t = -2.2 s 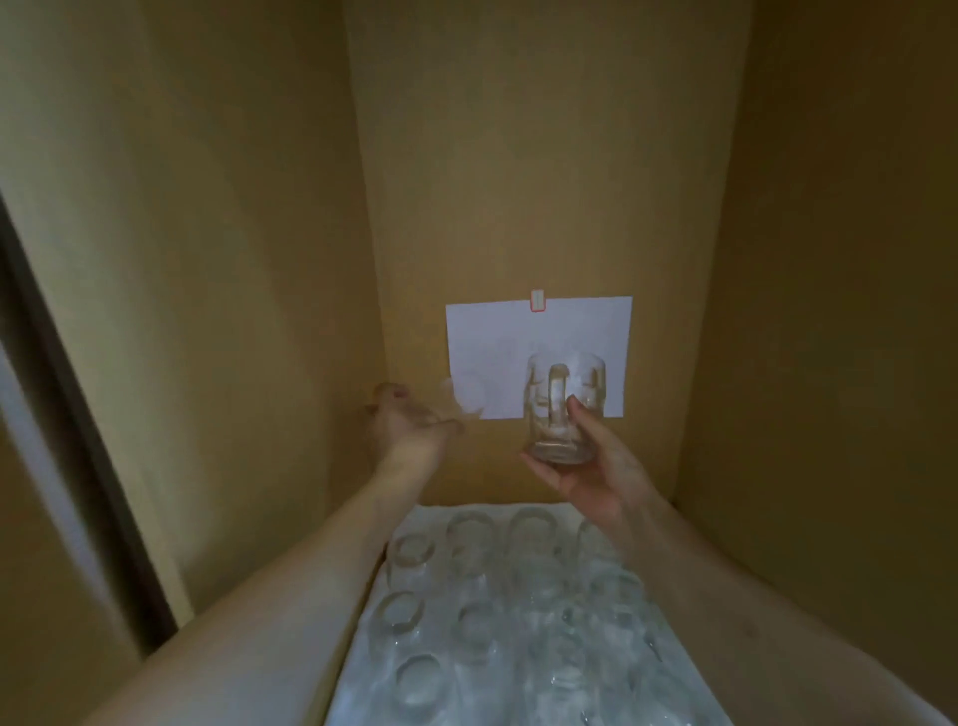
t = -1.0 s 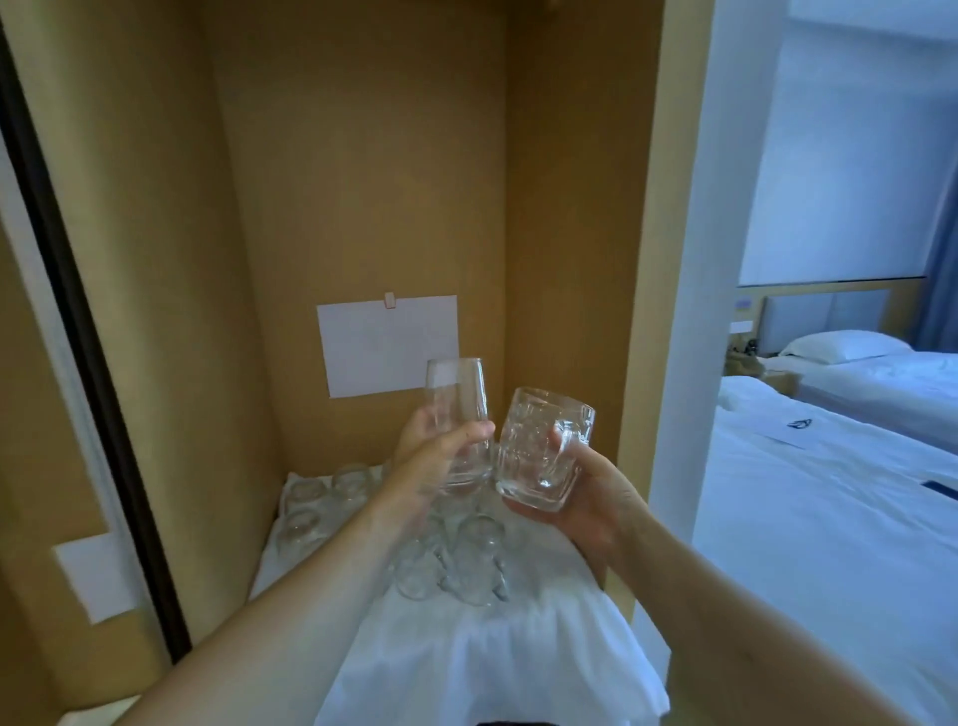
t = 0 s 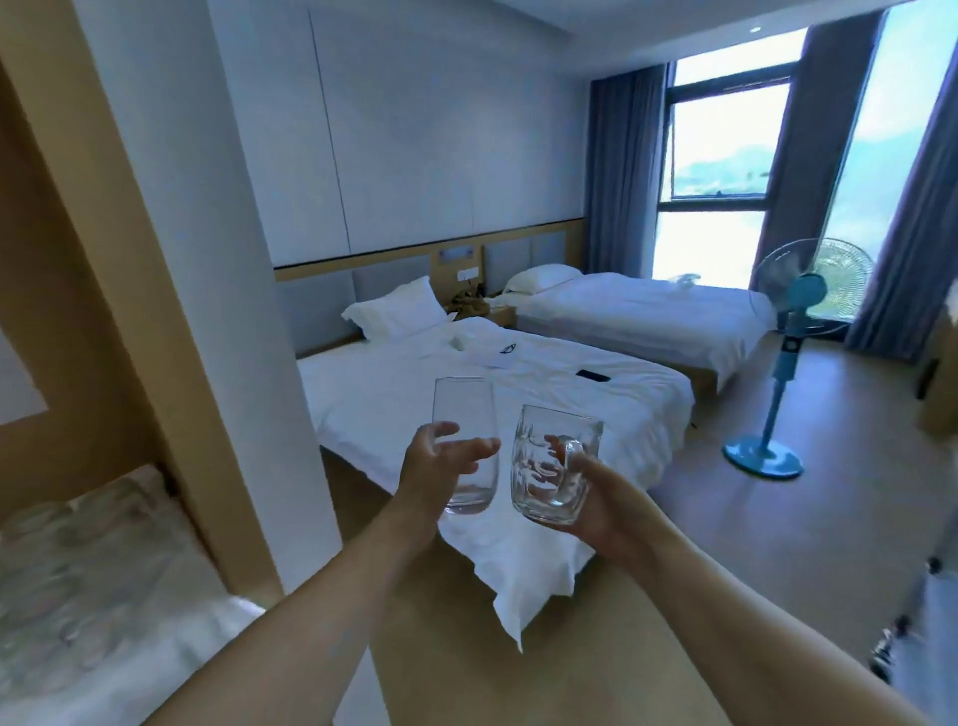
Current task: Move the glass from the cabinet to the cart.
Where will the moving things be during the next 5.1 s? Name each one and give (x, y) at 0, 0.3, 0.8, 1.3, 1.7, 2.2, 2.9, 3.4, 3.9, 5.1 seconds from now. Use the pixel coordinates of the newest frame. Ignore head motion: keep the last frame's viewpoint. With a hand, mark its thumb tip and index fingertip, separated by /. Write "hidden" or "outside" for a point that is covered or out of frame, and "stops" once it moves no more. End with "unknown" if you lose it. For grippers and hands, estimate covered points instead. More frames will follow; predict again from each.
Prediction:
tall clear drinking glass: (465, 445) (594, 425) (739, 409) (794, 428) (837, 419) (906, 440) (942, 452) outside outside outside
dimpled glass mug with handle: (554, 464) (672, 463) (814, 449) (863, 477) (905, 461) (957, 485) outside outside outside outside
left hand: (498, 439)/(462, 421) (627, 427)/(592, 407) (765, 416)/(745, 403) (818, 436)/(803, 424) (866, 420)/(843, 419) (936, 444)/(907, 442) outside/(950, 464) outside outside outside
right hand: (557, 469)/(526, 451) (676, 456)/(644, 443) (808, 428)/(800, 428) (854, 446)/(857, 460) (905, 430)/(902, 445) outside/(954, 472) outside outside outside outside

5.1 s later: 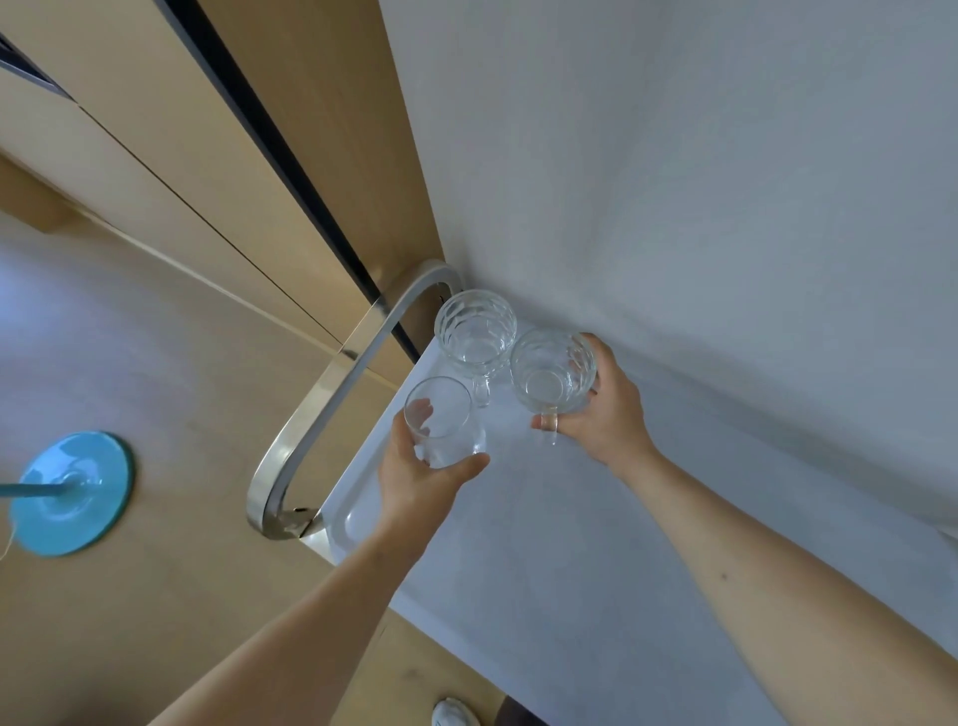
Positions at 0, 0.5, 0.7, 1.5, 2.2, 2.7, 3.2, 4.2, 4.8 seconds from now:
tall clear drinking glass: (445, 422) (453, 430) (455, 440) (303, 637) outside outside outside (492, 614) (524, 603)
left hand: (486, 453)/(434, 400) (494, 464)/(443, 407) (497, 477)/(447, 413) (363, 680)/(331, 563) outside outside outside/(422, 710) (513, 625)/(489, 571) (540, 613)/(522, 561)
right hand: (525, 425)/(570, 338) (538, 428)/(598, 347) (571, 442)/(612, 373) (482, 683)/(542, 609) outside outside outside/(526, 711) (529, 609)/(556, 583) (546, 606)/(571, 582)

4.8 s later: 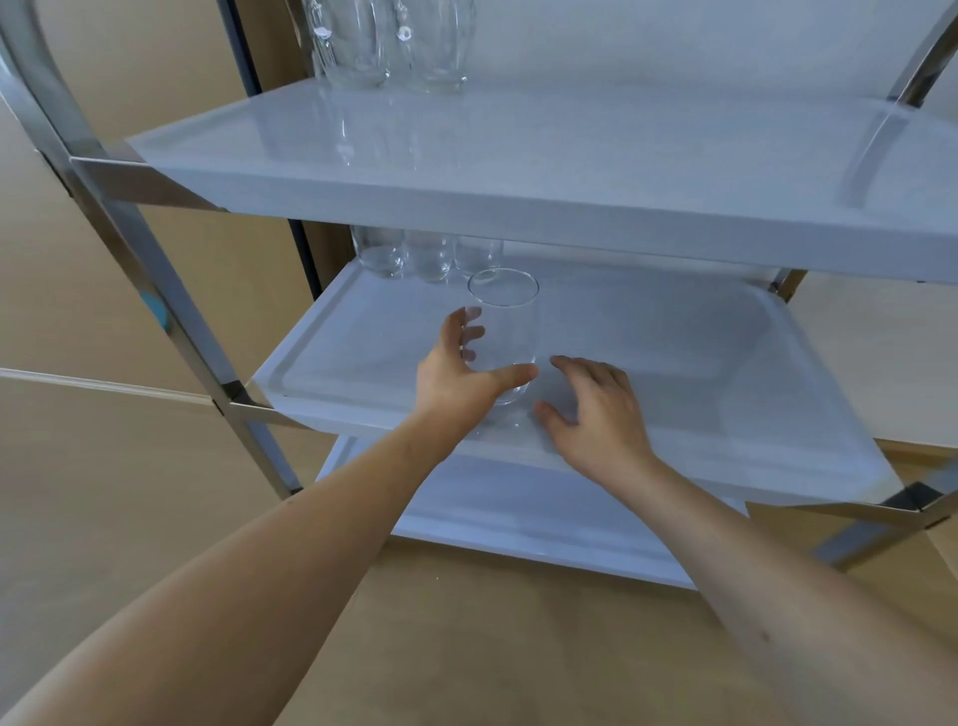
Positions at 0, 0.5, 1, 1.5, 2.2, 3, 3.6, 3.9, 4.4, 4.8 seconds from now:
tall clear drinking glass: (503, 335) (562, 336) (553, 305) (542, 272) (536, 237) (531, 233) hidden hidden hidden hidden
left hand: (532, 365)/(481, 307) (566, 335)/(533, 305) (497, 355)/(480, 327) (494, 356)/(473, 346) (497, 353)/(476, 346) (500, 352)/(478, 342) (492, 355)/(467, 361) (483, 414)/(463, 412) (630, 355)/(568, 314) unknown
right hand: (540, 406)/(559, 362) (529, 388)/(585, 333) (519, 360)/(572, 310) (515, 315)/(563, 277) (510, 272)/(559, 242) (509, 277)/(558, 257) (527, 357)/(553, 348) (534, 433)/(554, 408) (682, 400)/(699, 348) unknown

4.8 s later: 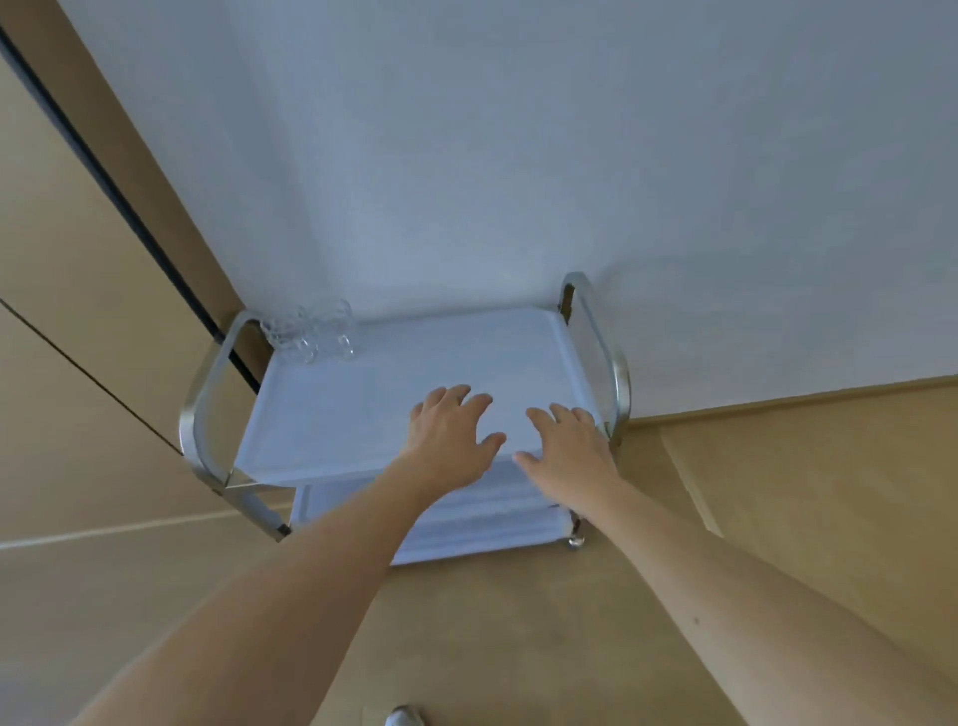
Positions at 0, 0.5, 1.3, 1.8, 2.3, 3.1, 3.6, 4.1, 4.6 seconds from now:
left hand: (501, 428)/(485, 391) (734, 182)/(718, 129) outside outside outside unknown
right hand: (515, 446)/(532, 403) (754, 222)/(791, 166) outside unknown

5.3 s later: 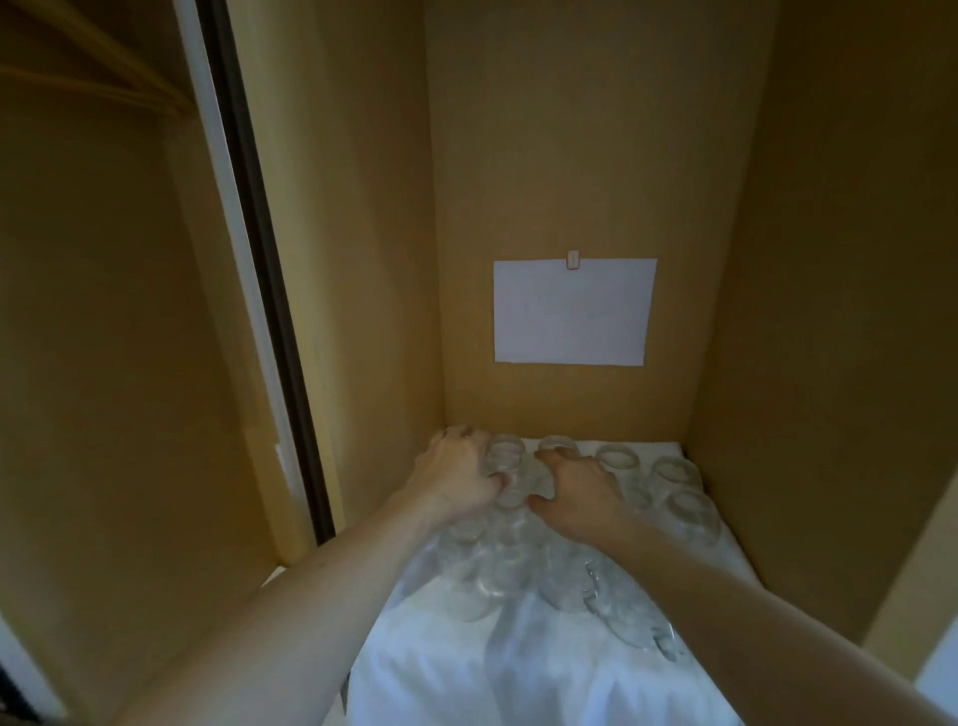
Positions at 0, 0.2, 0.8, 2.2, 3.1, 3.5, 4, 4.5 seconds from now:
dimpled glass mug with handle: (506, 454) (506, 454) (506, 454) (509, 409) (509, 322) (501, 323) (491, 344) (496, 366)
dimpled glass mug with handle: (557, 449) (557, 449) (557, 449) (558, 404) (613, 334) (622, 340) (622, 368) (635, 394)
left hand: (509, 474)/(490, 439) (511, 474)/(494, 444) (519, 441)/(509, 420) (524, 417)/(509, 392) (510, 306)/(503, 311) (496, 310)/(503, 317) (481, 316)/(503, 334) (499, 347)/(514, 361)
right hand: (522, 496)/(531, 461) (530, 494)/(544, 458) (545, 445)/(557, 422) (544, 419)/(558, 389) (651, 320)/(619, 336) (642, 330)/(613, 341) (622, 342)/(607, 356) (623, 385)/(615, 385)

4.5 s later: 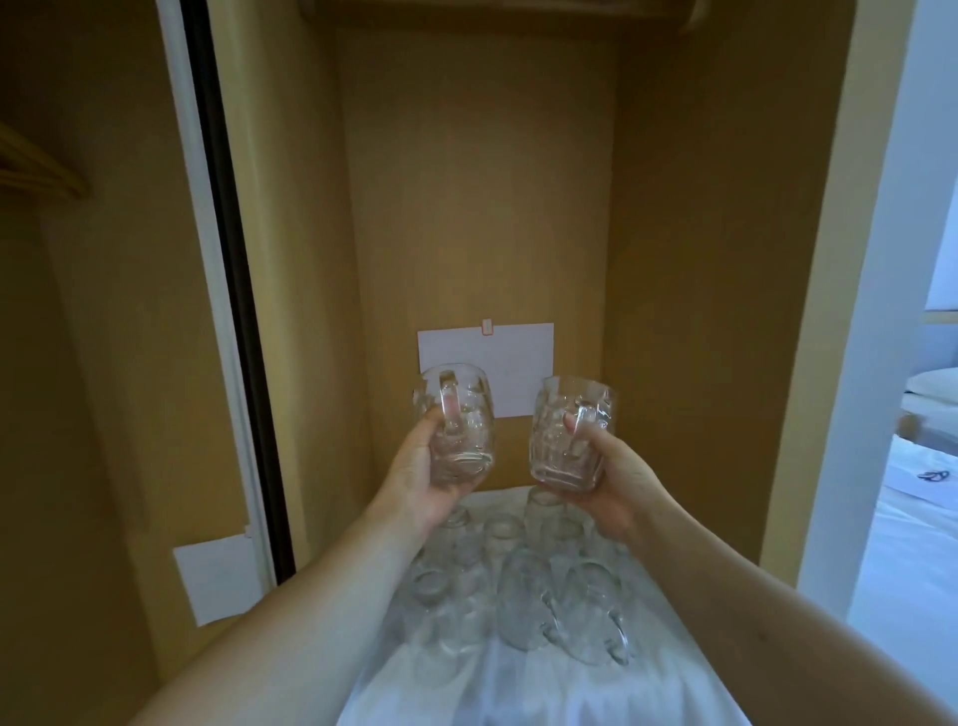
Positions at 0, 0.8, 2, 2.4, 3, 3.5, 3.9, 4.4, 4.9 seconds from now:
dimpled glass mug with handle: (455, 424) (752, 481) outside outside hidden hidden hidden hidden hidden
dimpled glass mug with handle: (570, 433) (923, 513) outside hidden hidden hidden hidden hidden hidden
left hand: (459, 406)/(469, 418) (777, 458)/(764, 461) outside outside unknown
right hand: (563, 426)/(552, 428) (954, 525)/(838, 484) unknown

